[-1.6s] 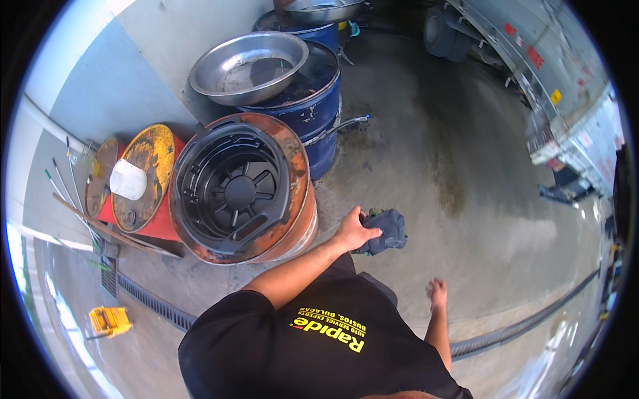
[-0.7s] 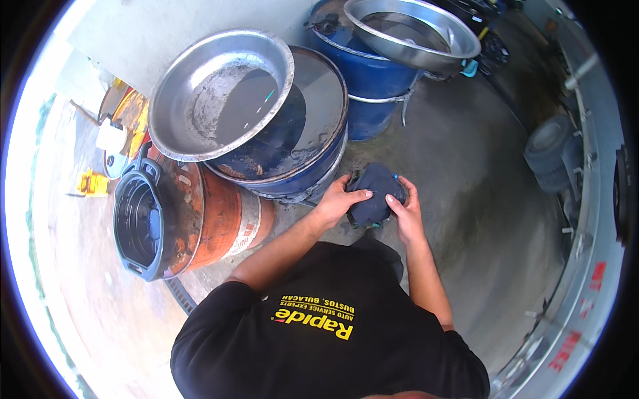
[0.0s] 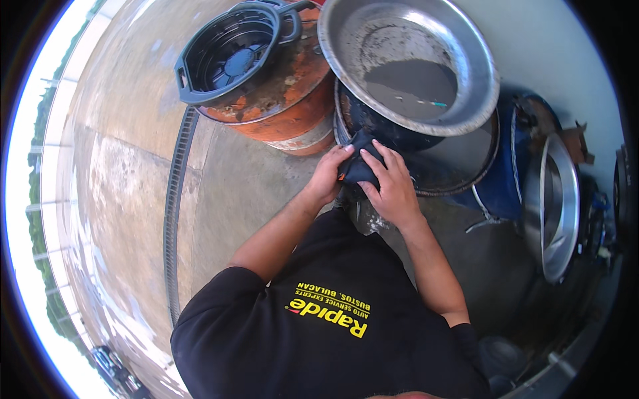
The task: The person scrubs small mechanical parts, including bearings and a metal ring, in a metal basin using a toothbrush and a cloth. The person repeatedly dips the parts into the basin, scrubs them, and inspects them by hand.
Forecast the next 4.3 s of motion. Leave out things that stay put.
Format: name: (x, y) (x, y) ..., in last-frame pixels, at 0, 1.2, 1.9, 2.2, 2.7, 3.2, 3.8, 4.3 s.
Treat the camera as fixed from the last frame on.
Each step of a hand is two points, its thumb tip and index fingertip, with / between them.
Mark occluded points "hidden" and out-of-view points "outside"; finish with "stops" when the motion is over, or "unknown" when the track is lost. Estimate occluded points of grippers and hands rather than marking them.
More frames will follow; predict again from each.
dark blue rag: (361, 160) (386, 155) stops
small bearing: hidden (353, 119) (355, 119) (358, 120) (359, 128) (416, 121) (413, 85) (420, 93)
left hand: (351, 147)/(358, 145) (349, 117)/(342, 111) (345, 129)/(348, 105) (345, 129)/(350, 106) (342, 129)/(349, 106) (345, 127)/(350, 101) (349, 134)/(348, 108) (354, 135)/(354, 99)
right hand: (361, 184)/(365, 150) (395, 158)/(413, 150) (348, 131)/(357, 120) (355, 131)/(362, 121) (357, 140)/(361, 129) (411, 130)/(418, 126) (412, 85)/(420, 80) (393, 159)/(396, 148)

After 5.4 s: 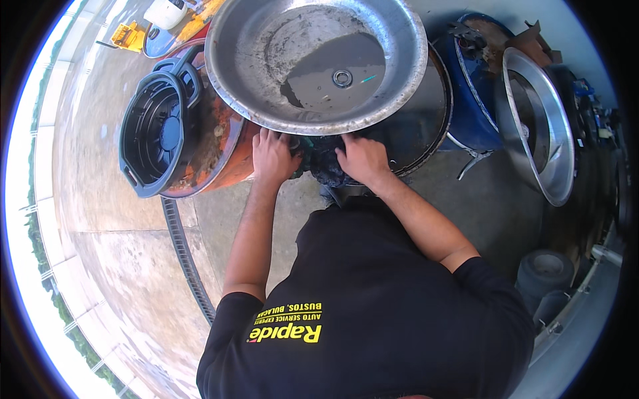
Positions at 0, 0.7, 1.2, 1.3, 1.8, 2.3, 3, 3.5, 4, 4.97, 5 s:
thin metal ring: hidden hidden (356, 148) (368, 137) (342, 61) stops
dark greasy bearing: (294, 144) (281, 142) (278, 142) (275, 143) (269, 145) (272, 146) (263, 147) (295, 134) (289, 119) (305, 91) (305, 90)
large roller bearing: hidden hidden hidden hidden hidden hidden (267, 148) (305, 131) (312, 117) (370, 77) (368, 74)
left hand: (297, 153)/(287, 132) (291, 151)/(279, 118) (288, 151)/(276, 126) (286, 151)/(275, 130) (280, 150)/(276, 139) (284, 150)/(280, 138) (280, 158)/(260, 131) (310, 146)/(287, 112) (301, 130)/(281, 104) (304, 77)/(300, 75) (304, 77)/(299, 76)
right hand: (337, 151)/(346, 136) (317, 140)/(317, 133) (371, 156)/(373, 148) (387, 147)/(389, 138) (347, 61)/(348, 62) (306, 165)/(322, 162) (313, 157)/(313, 150) (321, 120)/(312, 122) (321, 107)/(314, 111) (381, 70)/(375, 71) (379, 67)/(375, 68)

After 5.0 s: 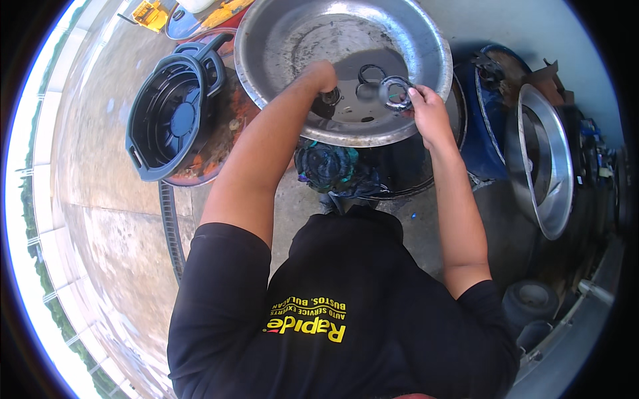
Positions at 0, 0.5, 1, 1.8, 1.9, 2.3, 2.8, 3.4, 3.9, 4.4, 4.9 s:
dark greasy bearing: (329, 96) (326, 91) (319, 84) stops
large roller bearing: (396, 93) (372, 87) (384, 99) (377, 102) (371, 99) (358, 64) (345, 78) (351, 79) (353, 86) stops
left hand: (331, 83)/(326, 81) (360, 89)/(358, 74) (371, 120)/(367, 92) (362, 130)/(359, 94) (359, 125)/(353, 92) (349, 61)/(343, 60) (341, 76)/(335, 67) (346, 90)/(354, 74) (345, 97)/(355, 78) (345, 99)/(354, 86) (345, 101)/(351, 90)
right hand: (409, 88)/(403, 88) (390, 82)/(381, 75) (408, 95)/(387, 81) (406, 93)/(376, 71) (398, 88)/(370, 71) (364, 49)/(364, 58) (379, 73)/(380, 62) (390, 75)/(387, 69) (364, 104)/(364, 87) (375, 89)/(375, 80) (373, 96)/(366, 91)

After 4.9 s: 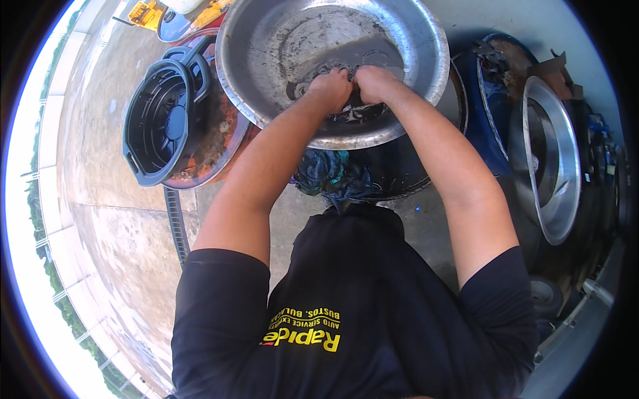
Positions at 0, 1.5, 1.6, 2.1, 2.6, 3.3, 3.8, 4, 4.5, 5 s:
large roller bearing: (347, 80) (338, 82) (337, 81) (335, 77) (326, 74) (324, 76) (330, 82) (339, 81) (345, 82) (344, 84)
white and teal toothbrush: hidden (358, 72) (354, 77) (351, 72) (348, 70) (340, 81) (351, 90) (365, 76) (360, 77) (356, 88)
left hand: (336, 98)/(343, 87) (342, 84)/(347, 74) (342, 86)/(347, 73) (332, 75)/(346, 59) (325, 76)/(338, 60) (330, 53)/(337, 64) (347, 65)/(345, 73) (343, 90)/(336, 68) (339, 94)/(345, 70) (338, 98)/(343, 73)
right hand: (365, 92)/(359, 87) (370, 78)/(366, 79) (367, 85)/(364, 88) (364, 83)/(362, 84) (359, 82)/(358, 82) (356, 89)/(354, 87) (373, 94)/(366, 91) (382, 84)/(379, 83) (373, 88)/(369, 86) (367, 90)/(363, 88)

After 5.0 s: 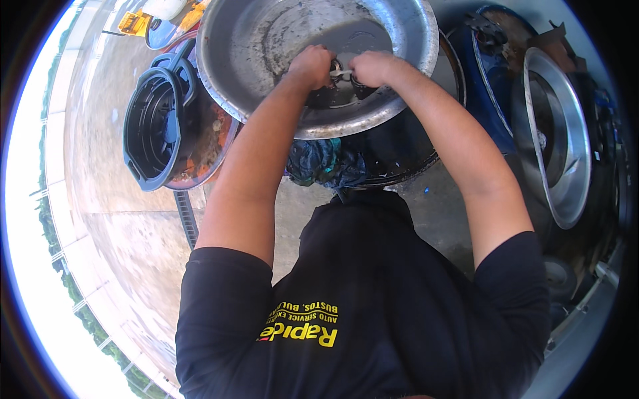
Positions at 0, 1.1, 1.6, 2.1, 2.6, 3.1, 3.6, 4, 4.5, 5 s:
white and teal toothbrush: (344, 73) (334, 70) (353, 69) (338, 58) (339, 56) (343, 77) (351, 59) (336, 79) (357, 68) (385, 54)
right hand: (356, 74)/(353, 72) (340, 74)/(337, 73) (366, 67)/(367, 67) (351, 63)/(347, 60) (352, 58)/(346, 57) (354, 77)/(355, 75) (363, 59)/(363, 58) (351, 77)/(349, 75) (369, 65)/(371, 64) (399, 61)/(397, 60)

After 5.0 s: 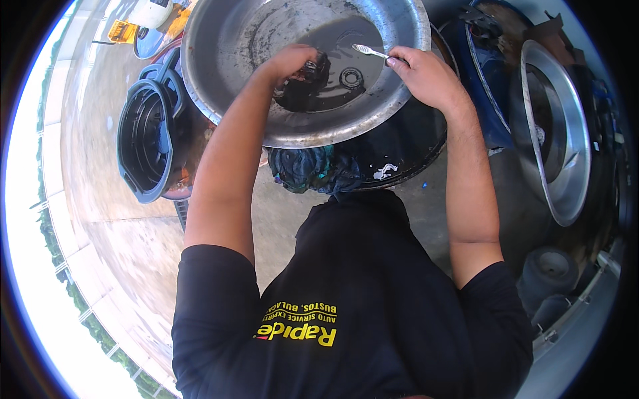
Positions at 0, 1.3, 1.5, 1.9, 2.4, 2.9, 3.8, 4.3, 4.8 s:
small bearing: (350, 78) (350, 78) (350, 78) (350, 78) (350, 78) (361, 81) (332, 69) (316, 72) (302, 70)
white and teal toothbrush: (375, 53) (330, 59) (325, 62) (319, 57) (365, 59) (373, 65) (346, 61) (326, 66) (313, 82)
left hand: (316, 57)/(321, 58) (318, 78)/(313, 50) (316, 76)/(312, 50) (315, 77)/(310, 49) (316, 77)/(317, 49) (352, 92)/(355, 65) (325, 51)/(338, 54) (298, 45)/(317, 48) (263, 52)/(297, 50)
right hand: (391, 60)/(389, 59) (342, 62)/(338, 60) (330, 64)/(330, 63) (331, 60)/(326, 57) (384, 56)/(378, 56) (392, 67)/(392, 67) (365, 68)/(361, 66) (347, 73)/(348, 71) (330, 91)/(333, 91)

